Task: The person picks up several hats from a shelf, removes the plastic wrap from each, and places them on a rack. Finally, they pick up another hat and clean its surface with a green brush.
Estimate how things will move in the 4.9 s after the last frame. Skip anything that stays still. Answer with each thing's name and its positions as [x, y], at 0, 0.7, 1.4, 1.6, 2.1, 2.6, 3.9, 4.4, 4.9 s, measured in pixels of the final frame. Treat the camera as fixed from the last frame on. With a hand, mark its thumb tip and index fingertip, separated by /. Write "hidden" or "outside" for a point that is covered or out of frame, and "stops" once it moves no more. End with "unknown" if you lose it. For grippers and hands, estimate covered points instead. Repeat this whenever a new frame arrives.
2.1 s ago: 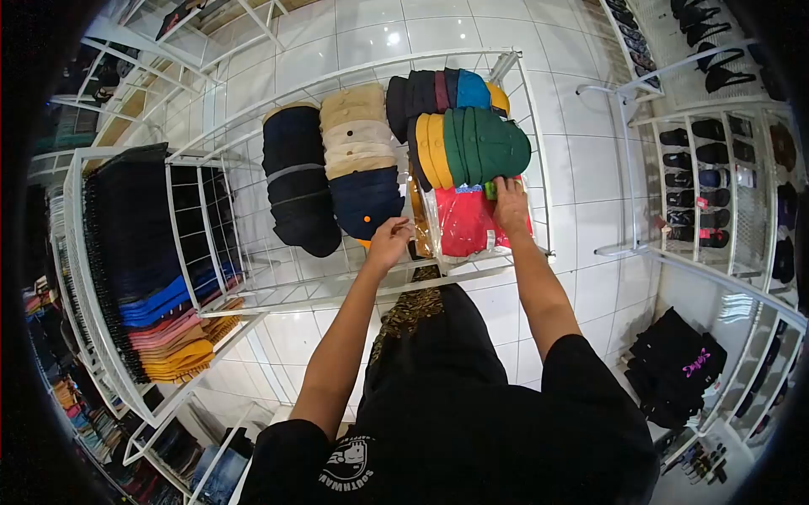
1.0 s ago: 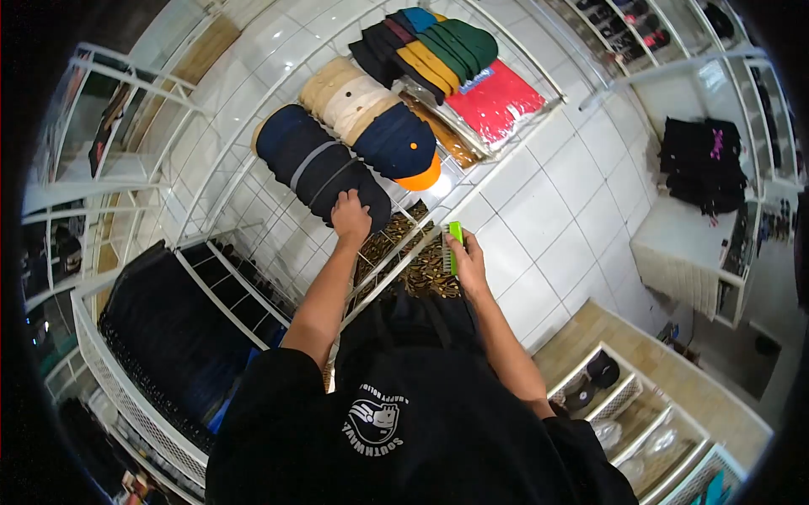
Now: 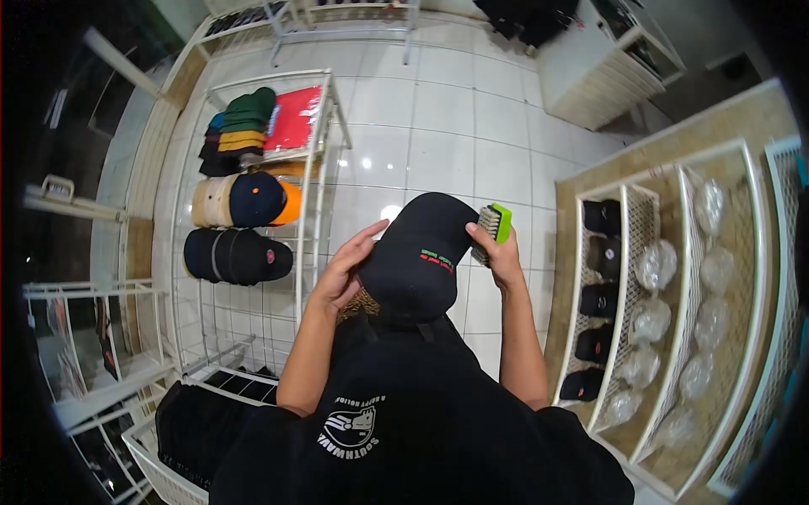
green brush: [494, 229] [546, 236] [494, 170] [516, 158] [479, 172] [513, 162] [472, 162] [524, 161] [517, 161]
black cap with red and green lettering: [418, 256] [504, 255] [453, 208] [460, 204] [458, 211] [454, 197] stops
left hand: [371, 238]/[388, 223] [500, 225]/[512, 226] [444, 157]/[464, 184] [447, 149]/[469, 183] [445, 154]/[465, 175] [432, 153]/[447, 175] [433, 151]/[453, 171] [417, 145]/[441, 162] [420, 154]/[443, 171]
right hand: [470, 224]/[476, 216] [540, 244]/[569, 210] [481, 185]/[504, 140] [502, 168]/[531, 130] [471, 189]/[485, 141] [498, 169]/[530, 136] [463, 183]/[477, 131] [503, 168]/[538, 137] [500, 166]/[536, 132]

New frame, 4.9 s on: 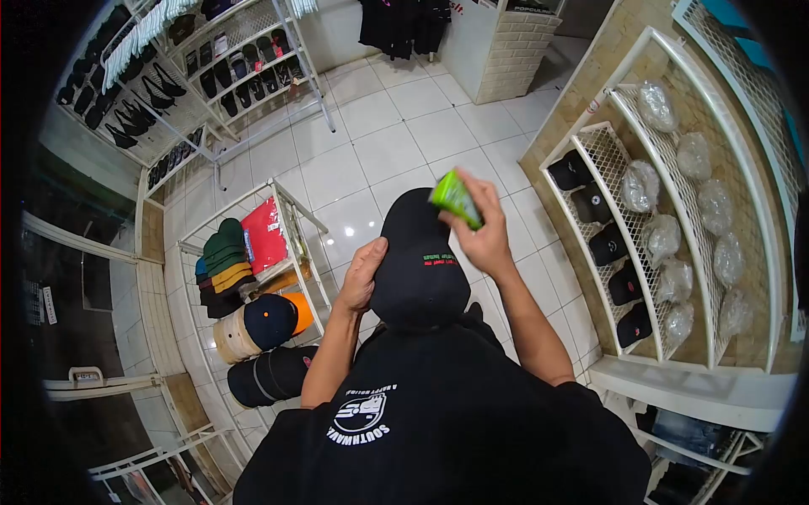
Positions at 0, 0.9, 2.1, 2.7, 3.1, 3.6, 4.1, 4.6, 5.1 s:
green brush: [456, 201] [442, 208] [481, 219] [453, 201] [432, 246] [444, 206] [435, 215] [438, 222] [423, 209]
black cap with red and green lettering: [420, 260] [418, 266] [434, 255] [434, 273] [431, 281] [430, 283] [408, 278] [402, 273] [397, 273]
left hand: [378, 237]/[404, 240] [381, 242]/[405, 249] [386, 239]/[402, 226] [400, 249]/[407, 232] [396, 247]/[403, 231] [396, 252]/[403, 235] [371, 245]/[378, 229] [361, 241]/[367, 225] [346, 242]/[351, 221]
right hand: [445, 212]/[459, 167] [435, 223]/[441, 178] [481, 216]/[474, 183] [447, 218]/[448, 169] [436, 266]/[415, 223] [437, 227]/[439, 177] [428, 238]/[424, 189] [428, 240]/[433, 192] [415, 227]/[422, 174]

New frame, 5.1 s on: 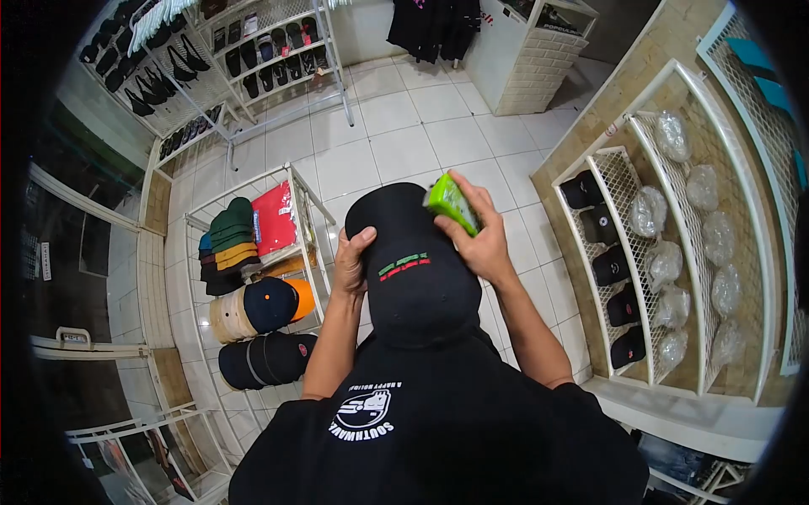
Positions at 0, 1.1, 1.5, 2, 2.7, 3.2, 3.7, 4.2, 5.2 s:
green brush: [451, 205] [461, 208] [444, 231] [429, 225] [441, 210] [486, 226] [453, 221] [459, 207] [454, 229]
black cap with red and green lettering: [416, 265] [436, 272] [434, 274] [432, 285] [428, 287] [423, 249] [456, 270] [448, 269] [425, 259]
left hand: [370, 229]/[376, 209] [404, 229]/[407, 213] [408, 232]/[414, 216] [420, 242]/[422, 226] [427, 260]/[426, 239] [396, 228]/[396, 212] [418, 279]/[430, 252] [408, 275]/[420, 249] [386, 271]/[396, 247]
right hand: [441, 221]/[454, 172] [453, 228]/[462, 177] [443, 249]/[436, 202] [431, 244]/[417, 197] [433, 231]/[429, 187] [496, 215]/[471, 195] [446, 235]/[434, 201] [457, 230]/[447, 183] [455, 252]/[441, 204]

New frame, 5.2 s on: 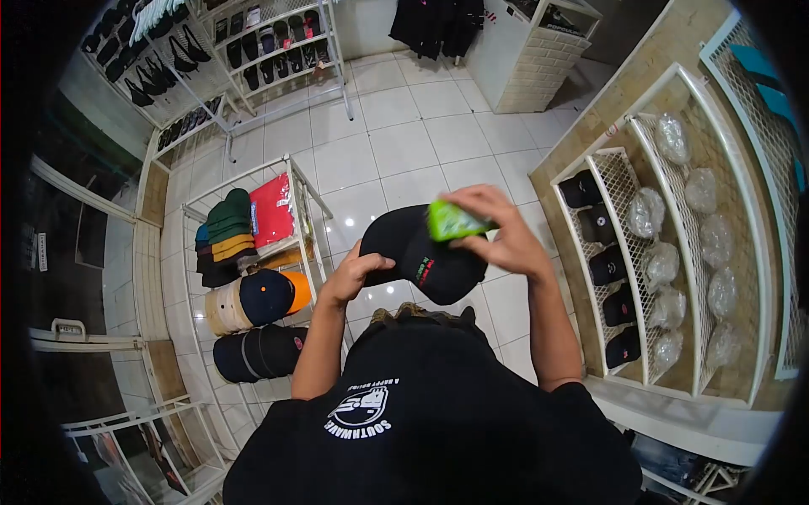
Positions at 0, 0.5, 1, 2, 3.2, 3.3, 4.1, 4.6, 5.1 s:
green brush: [458, 221] [493, 195] [494, 227] [488, 213] [454, 216] [454, 215] [457, 216] [458, 215] [476, 245]
black cap with red and green lettering: [426, 251] [425, 242] [428, 248] [412, 258] [411, 256] [409, 258] [410, 255] [405, 256] [409, 226]
left hand: [387, 263]/[397, 239] [382, 258]/[392, 249] [369, 232]/[404, 216] [378, 205]/[414, 211] [379, 205]/[412, 207] [381, 207]/[415, 210] [383, 204]/[416, 208] [368, 203]/[404, 203] [354, 210]/[370, 199]
right hand: [458, 245]/[445, 196] [488, 206]/[494, 172] [503, 240]/[482, 197] [477, 228]/[483, 186] [452, 213]/[458, 186] [450, 213]/[457, 194] [453, 214]/[466, 183] [450, 214]/[459, 192] [485, 226]/[465, 223]

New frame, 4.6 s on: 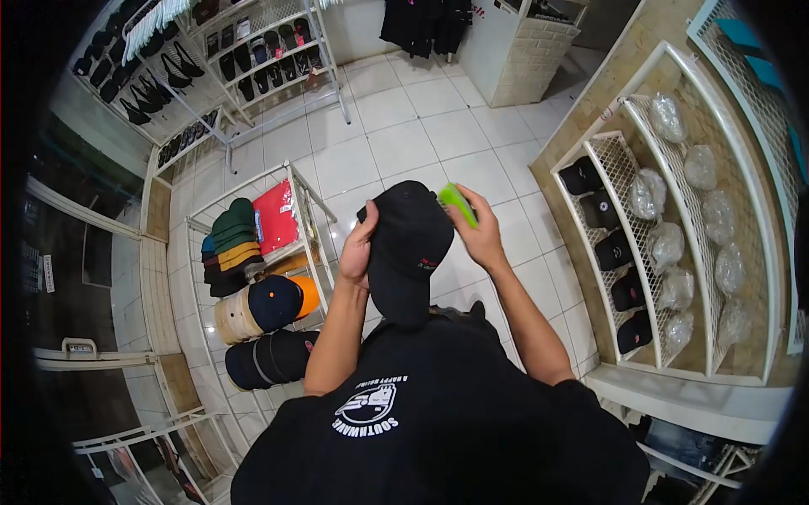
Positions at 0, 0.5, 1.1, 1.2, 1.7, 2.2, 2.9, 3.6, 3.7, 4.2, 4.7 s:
green brush: [458, 206] [477, 234] [452, 202] [440, 210] [445, 194] [445, 193] [437, 189] [462, 211] [452, 206] [426, 190] [417, 214]
black cap with red and green lettering: [407, 249] [409, 218] [426, 230] [422, 234] [421, 251] [417, 249] [417, 254] [416, 230] [418, 232] [420, 254] [412, 252]
left hand: [367, 199]/[403, 197] [354, 206]/[368, 195] [410, 210]/[423, 211] [407, 216]/[419, 214] [401, 231]/[414, 227] [404, 233]/[415, 227] [404, 239]/[413, 233] [411, 254]/[409, 229] [418, 247]/[417, 224] [417, 261]/[419, 235] [412, 254]/[413, 228]
right hand: [450, 205]/[457, 183] [484, 214]/[464, 213] [443, 207]/[461, 171] [436, 217]/[448, 177] [438, 203]/[444, 164] [436, 197]/[444, 165] [427, 196]/[431, 168] [453, 203]/[462, 183] [440, 212]/[456, 178] [419, 201]/[425, 163] [410, 226]/[413, 186]

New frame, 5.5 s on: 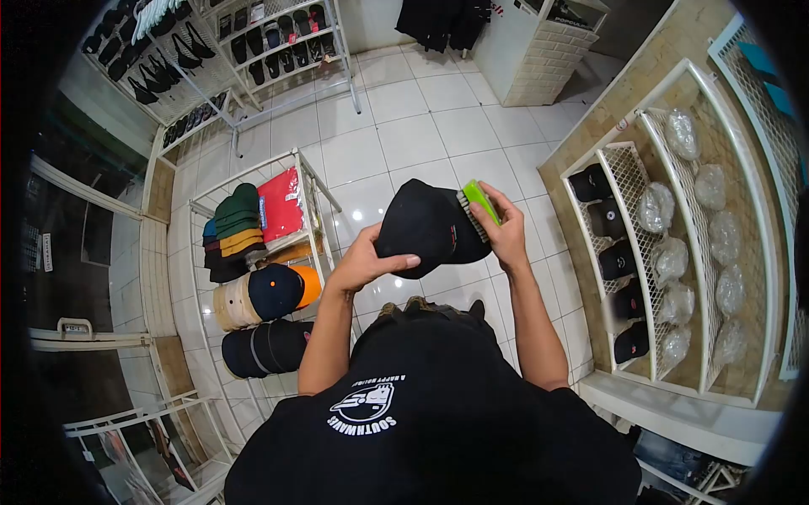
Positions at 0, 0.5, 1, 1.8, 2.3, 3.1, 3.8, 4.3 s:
green brush: [478, 208] [447, 206] [440, 190] [445, 215] [458, 211] [433, 238] [439, 215] [425, 245]
black cap with red and green lettering: [430, 227] [423, 243] [426, 251] [409, 226] [427, 217] [417, 196] [415, 200] [423, 204]
left hand: [418, 255]/[416, 228] [430, 258]/[431, 235] [425, 264]/[428, 241] [410, 248]/[408, 215] [406, 211]/[416, 210] [398, 199]/[409, 194] [396, 199]/[413, 204] [388, 195]/[414, 201]
right hand: [470, 204]/[475, 183] [435, 217]/[449, 174] [431, 197]/[440, 163] [440, 221]/[451, 188] [450, 222]/[461, 180] [435, 251]/[440, 214] [432, 230]/[446, 186] [422, 261]/[423, 220]

